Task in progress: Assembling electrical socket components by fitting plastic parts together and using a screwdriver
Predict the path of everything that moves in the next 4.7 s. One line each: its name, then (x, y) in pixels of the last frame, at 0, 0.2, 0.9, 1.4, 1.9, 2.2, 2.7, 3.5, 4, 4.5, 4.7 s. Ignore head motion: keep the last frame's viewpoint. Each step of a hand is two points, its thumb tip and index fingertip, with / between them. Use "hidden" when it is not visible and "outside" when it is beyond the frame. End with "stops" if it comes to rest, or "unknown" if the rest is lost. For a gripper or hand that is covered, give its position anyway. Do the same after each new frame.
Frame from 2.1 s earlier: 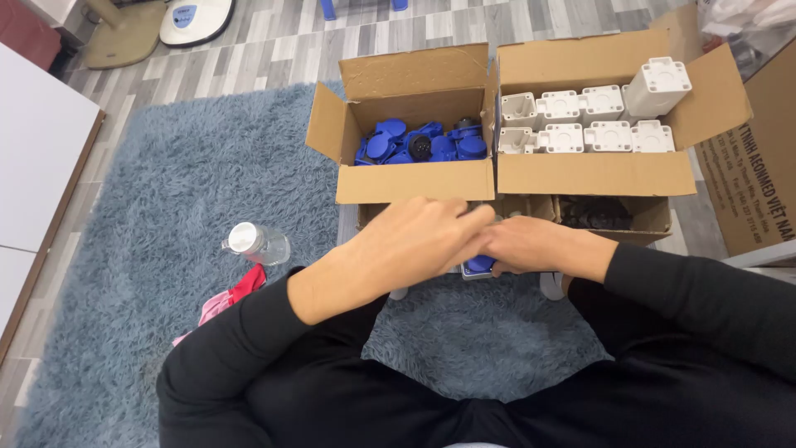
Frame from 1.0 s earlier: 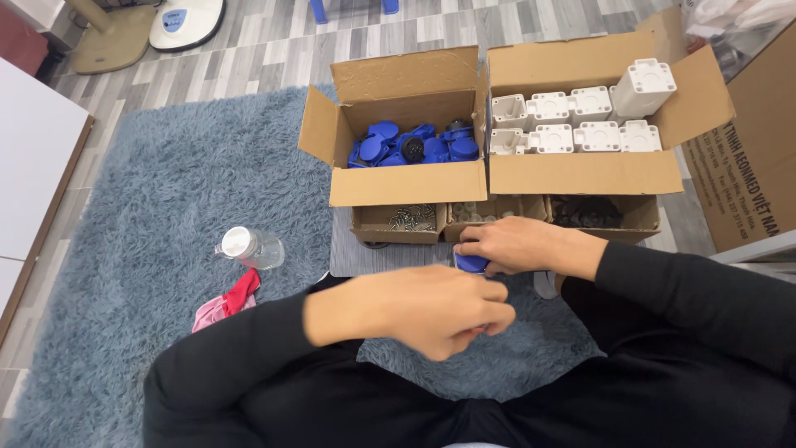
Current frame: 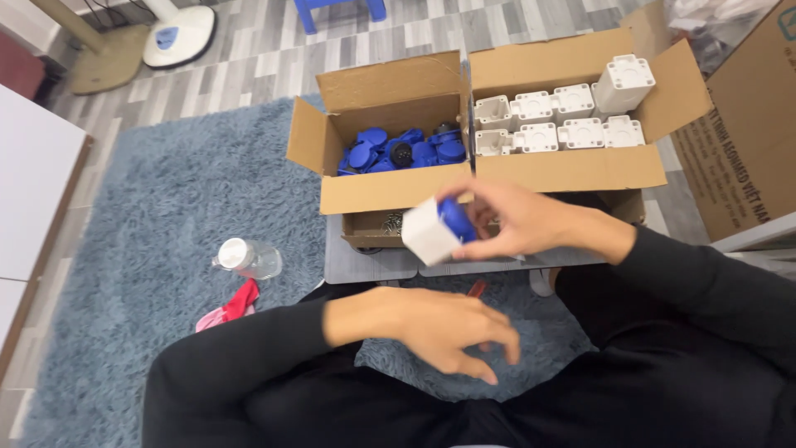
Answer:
assembled white and blue socket: (438, 229) (442, 193) (440, 177) (447, 177) (457, 173) (451, 180) (460, 180) (449, 187) (452, 183) (446, 187) (445, 191)
left hand: (493, 382)/(511, 365) (474, 278)/(480, 293) (428, 172)/(440, 160) (447, 218)/(428, 155) (447, 216)/(419, 133) (425, 187)/(433, 147) (448, 218)/(434, 153) (443, 214)/(433, 154) (439, 224)/(434, 162) (446, 224)/(428, 144) (435, 209)/(431, 152)
right hand: (462, 259)/(436, 204) (468, 231)/(450, 165) (466, 203)/(451, 148) (464, 189)/(445, 147) (468, 209)/(462, 138) (468, 205)/(457, 158) (478, 185)/(461, 135) (461, 220)/(456, 160) (474, 207)/(460, 141) (468, 224)/(458, 158) (463, 218)/(454, 170)

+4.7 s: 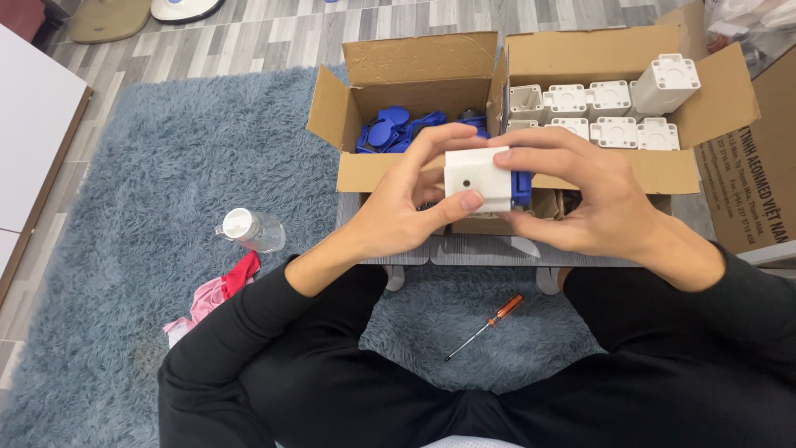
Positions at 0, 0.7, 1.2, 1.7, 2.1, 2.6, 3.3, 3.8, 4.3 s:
assembled white and blue socket: (486, 180) (494, 175) (497, 176) (493, 179) (493, 181) (494, 184) (493, 179) (581, 193) outside
left hand: (476, 199)/(475, 137) (490, 230)/(479, 134) (489, 225)/(481, 131) (479, 202)/(486, 140) (485, 215)/(481, 142) (492, 218)/(488, 166) (478, 217)/(480, 144) (533, 210)/(549, 154) (503, 272)/(531, 241)
right hand: (500, 211)/(502, 158) (525, 196)/(509, 117) (504, 214)/(503, 139) (498, 212)/(503, 166) (516, 226)/(507, 135) (515, 209)/(501, 137) (516, 198)/(503, 175) (582, 222)/(589, 176) outside

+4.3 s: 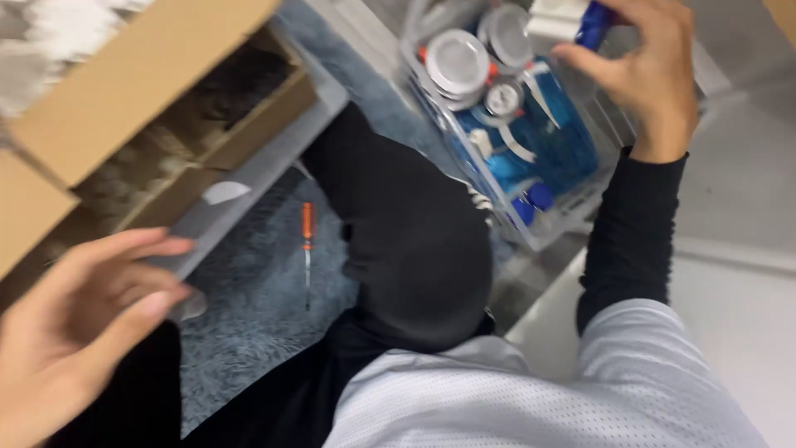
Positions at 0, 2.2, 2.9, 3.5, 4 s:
blue socket insert with black terminal block: hidden hidden (109, 283) (85, 266) outside
right hand: (551, 53)/(583, 4) (216, 132)/(238, 114) (240, 116)/(250, 113) (260, 99)/(232, 97) outside

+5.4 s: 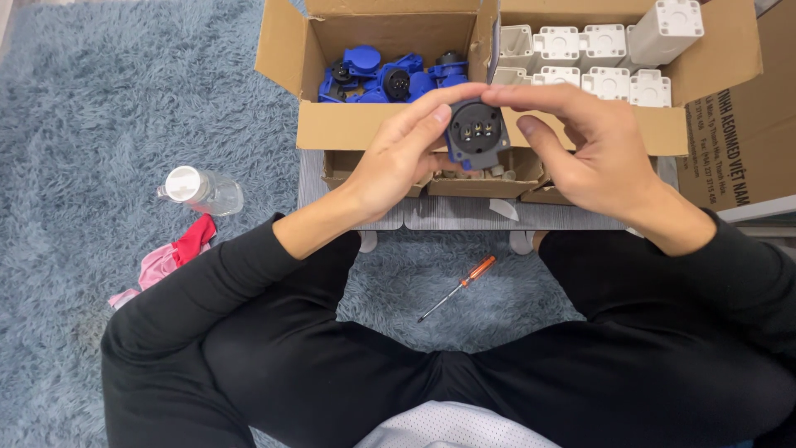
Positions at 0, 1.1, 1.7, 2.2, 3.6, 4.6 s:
black rubber gasket: (480, 139) (486, 132) (469, 125) (470, 124) (479, 121) (481, 122)
left hand: (448, 107)/(486, 92) (457, 113)/(489, 91) (444, 99)/(473, 81) (457, 132)/(479, 79) (460, 157)/(489, 78) (471, 162)/(482, 75)
right hand: (526, 118)/(499, 94) (518, 119)/(507, 121) (508, 129)/(499, 136) (510, 134)/(495, 137) (519, 119)/(522, 106) (503, 151)/(500, 147)

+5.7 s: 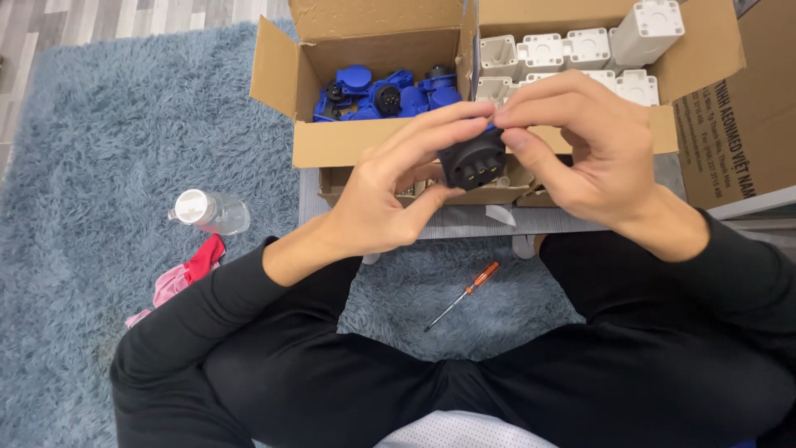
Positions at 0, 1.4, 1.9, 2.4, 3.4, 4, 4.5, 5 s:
blue socket insert with black terminal block: (474, 159) (427, 104) (428, 100) (420, 112) (440, 126) (428, 184) (410, 148) (414, 148)
black rubber gasket: (473, 154) (428, 110) (427, 104) (422, 112) hidden hidden hidden hidden
white plastic socket housing: (647, 31) hidden hidden hidden (482, 117) (458, 158) (420, 113) (421, 116)
left hand: (460, 180)/(483, 125) (400, 98)/(414, 84) (421, 129)/(422, 72) (438, 161)/(412, 72) (461, 176)/(433, 91) (443, 229)/(459, 110) (439, 172)/(417, 110) (443, 161)/(418, 122)

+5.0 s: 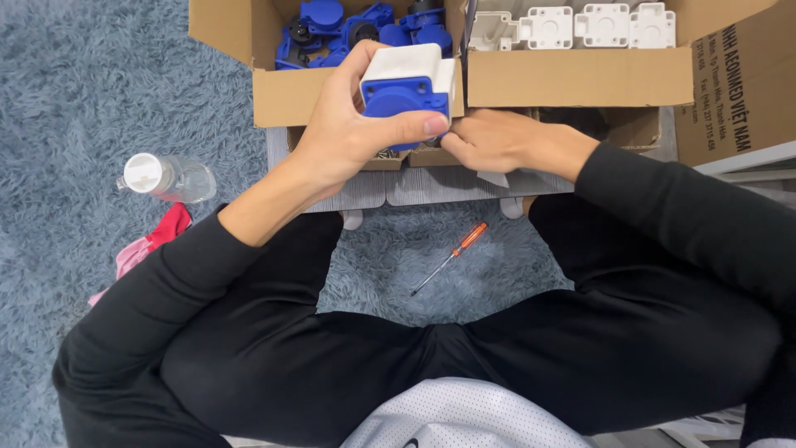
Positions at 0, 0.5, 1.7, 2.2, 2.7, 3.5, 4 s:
blue socket insert with black terminal block: (404, 109) (397, 106) (394, 79) (381, 91) (392, 110) (416, 135) (442, 168)
white plastic socket housing: (410, 67) (403, 65) (408, 30) (394, 40) (398, 55) (416, 75) (446, 112)
small translucent white cable plug: hidden hidden (487, 67) (474, 72) (470, 76) (475, 80) hidden
left hand: (441, 126)/(408, 75) (436, 122)/(403, 74) (443, 90)/(403, 31) (429, 98)/(390, 35) (444, 126)/(394, 54) (475, 162)/(406, 60) (489, 144)/(445, 72)
right hand: (443, 136)/(474, 159) (457, 150)/(447, 141) (491, 96)/(487, 53) (478, 94)/(480, 50) (476, 90)/(479, 51) (472, 86)/(477, 68) (496, 59)/(483, 96)

